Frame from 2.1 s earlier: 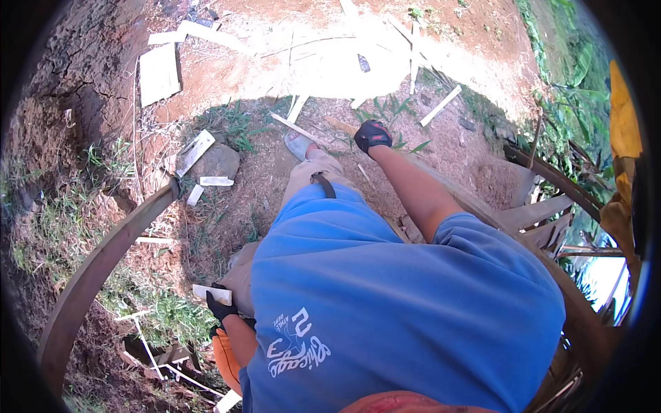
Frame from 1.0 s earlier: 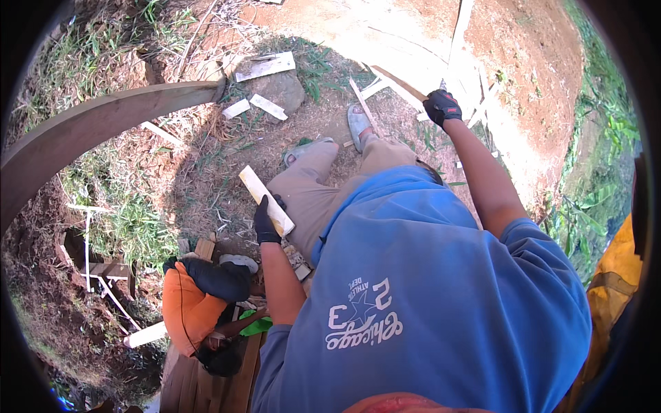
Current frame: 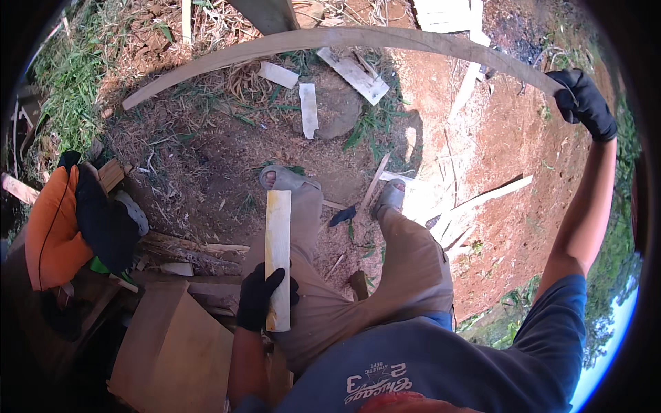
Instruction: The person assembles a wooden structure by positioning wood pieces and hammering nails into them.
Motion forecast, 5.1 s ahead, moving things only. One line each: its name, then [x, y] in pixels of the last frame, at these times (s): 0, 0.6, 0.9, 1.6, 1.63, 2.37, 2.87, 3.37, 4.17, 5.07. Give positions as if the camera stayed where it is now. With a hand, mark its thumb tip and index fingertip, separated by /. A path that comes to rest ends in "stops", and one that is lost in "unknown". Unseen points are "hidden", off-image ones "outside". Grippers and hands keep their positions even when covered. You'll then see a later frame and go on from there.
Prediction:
short yellowish wooden slat: [278, 260] [272, 289] [266, 292] [321, 266] [325, 265] [449, 236] [481, 294] [363, 320] [195, 306] [170, 376]
long thin wooden strip: [346, 37] [296, 36] [296, 36] [296, 36] [296, 36] [296, 36] [296, 36] [296, 36] [296, 36] hidden
weathered gray wooden slat: [405, 182] [407, 178] [407, 180] [442, 166] [445, 167] [582, 261] [526, 326] [389, 353] [178, 319] [164, 389]
left hand: [279, 271]/[283, 265] [285, 302]/[275, 302] [285, 306]/[266, 312] [325, 274]/[323, 272] [330, 272]/[327, 270] [465, 267]/[438, 232] [473, 329]/[465, 287] [389, 334]/[391, 309] [214, 311]/[215, 292] [162, 375]/[160, 367]
right hand: [535, 82]/[531, 66] [392, 179]/[394, 172] [391, 181]/[392, 173] [465, 160]/[466, 155] [476, 161]/[474, 156] unknown

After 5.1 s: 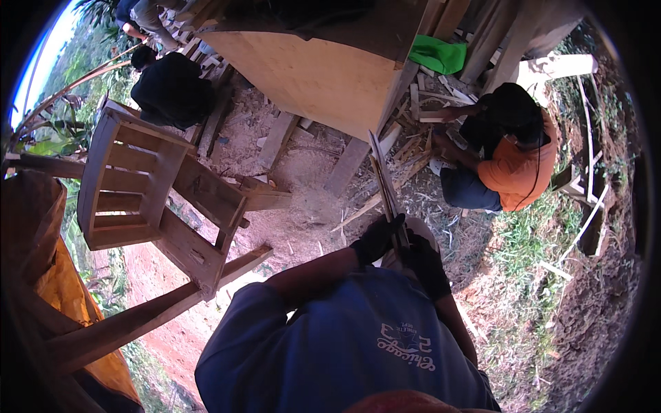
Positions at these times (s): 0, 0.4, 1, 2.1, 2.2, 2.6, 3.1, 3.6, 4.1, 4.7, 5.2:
short yellowish wooden slat: [387, 206] [332, 185] [198, 203] [171, 196] [168, 196] [166, 185] [166, 181] [178, 182] [190, 186] [222, 189] [233, 199]
weathered gray wooden slat: [390, 191] [343, 163] [325, 124] [245, 86] [250, 85] [243, 98] [246, 100] [239, 98] [227, 106] [229, 101] [234, 99]
left hand: [399, 214]/[405, 222] [343, 180]/[345, 175] [205, 191]/[197, 188] [165, 185]/[167, 184] [162, 180]/[159, 178] [160, 167]/[149, 168] [164, 173]/[160, 170] [170, 174]/[169, 179] [171, 174]/[180, 173] [221, 191]/[206, 191] [229, 193]/[215, 191]
right hand: [400, 251]/[410, 232] [391, 190]/[393, 176] [358, 130]/[358, 132] [264, 77]/[271, 83] [264, 76]/[273, 83] [263, 88]/[267, 94] [265, 94]/[273, 98] [259, 93]/[267, 97] [257, 91]/[263, 97] [255, 85]/[261, 93] [259, 84]/[264, 93]

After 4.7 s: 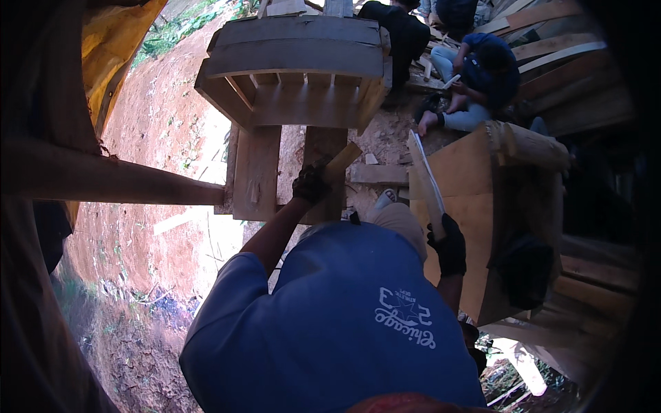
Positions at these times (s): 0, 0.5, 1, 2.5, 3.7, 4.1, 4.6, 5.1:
short yellowish wooden slat: [328, 173] [326, 191] hidden [330, 190] stops
weathered gray wooden slat: [427, 184] [430, 190] [393, 177] [247, 147] [257, 144] [257, 145] [280, 176] [310, 156]
left hand: [332, 186]/[323, 166] [334, 198]/[328, 178] [359, 182]/[371, 183] [234, 132]/[247, 130] [274, 133]/[268, 129] [274, 132]/[272, 130] [270, 157]/[284, 163] [304, 137]/[311, 138]
right hand: [448, 218]/[440, 216] [450, 222]/[440, 219] [432, 228]/[427, 217] [380, 75]/[398, 51] [402, 95]/[392, 92] [391, 93]/[390, 91] stops

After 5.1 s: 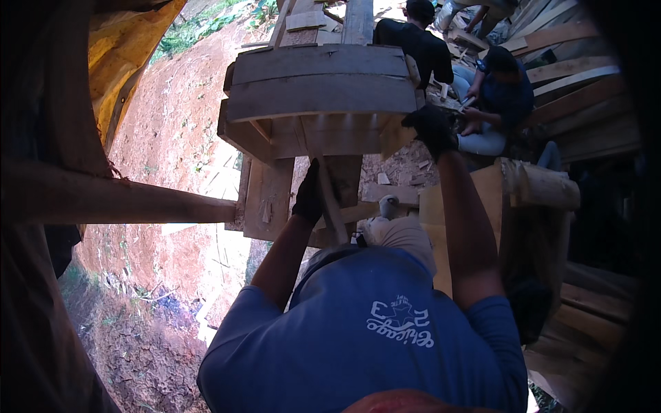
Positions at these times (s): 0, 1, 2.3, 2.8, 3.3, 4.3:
short yellowish wooden slat: [348, 216] [348, 216] [348, 216] [331, 220] [340, 220] [266, 208]
weathered gray wooden slat: [323, 184] [320, 157] [323, 151] [326, 164] stops
left hand: [319, 167]/[326, 166] [334, 170]/[315, 158] [340, 173]/[317, 158] [368, 209]/[367, 206] [372, 224]/[377, 207] [285, 186]/[271, 174]

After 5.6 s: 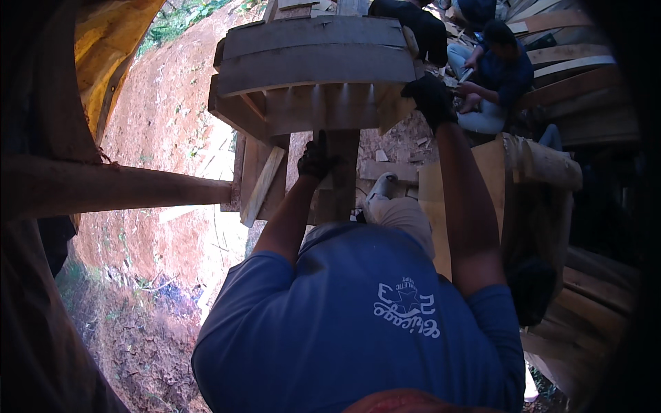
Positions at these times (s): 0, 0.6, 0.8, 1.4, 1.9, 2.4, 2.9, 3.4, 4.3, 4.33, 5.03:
thick brown wooden block: [548, 165] [548, 165] [548, 165] [548, 165] [548, 165] [548, 165] [548, 165] [552, 169] [513, 160] [501, 158] [423, 191]
left hand: [341, 159]/[320, 131] [309, 156]/[306, 152] [308, 154]/[305, 153] [320, 163]/[309, 157] [317, 159]/[309, 156] [321, 159]/[312, 155] [325, 164]/[315, 160] [324, 162]/[313, 157] [321, 161]/[312, 156] [321, 160]/[311, 156] [321, 138]/[316, 120]
right hand: [406, 93]/[404, 94] [408, 93]/[406, 92] [407, 94]/[406, 94] [401, 91]/[402, 92] [393, 86]/[392, 89] [398, 87]/[400, 88] [491, 182]/[482, 170] [539, 166]/[526, 171] [517, 255]/[521, 233] [512, 256]/[516, 233] [454, 265]/[450, 225]

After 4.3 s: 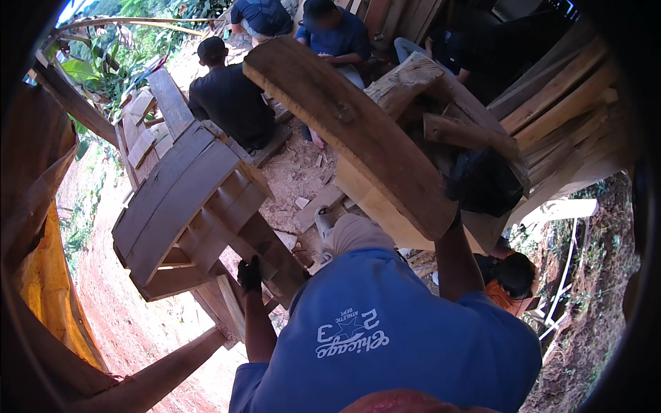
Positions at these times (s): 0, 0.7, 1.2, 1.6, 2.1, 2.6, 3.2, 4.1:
thick brown wooden block: [356, 129] [319, 225] [329, 242] [328, 235] [307, 232] [301, 233] [299, 226] [307, 242]
left hand: [256, 256]/[248, 257] [235, 245]/[221, 237] [250, 242]/[239, 226] [270, 250]/[248, 228] [252, 249]/[239, 234] [242, 249]/[237, 240] [255, 255]/[236, 232] [269, 258]/[266, 248]
right hand: [439, 184]/[425, 165] [399, 242]/[368, 218] [389, 232]/[382, 229] [384, 224]/[377, 217] [491, 133]/[490, 119] [524, 158]/[520, 151] [525, 180]/[524, 171] [514, 185]/[515, 173]

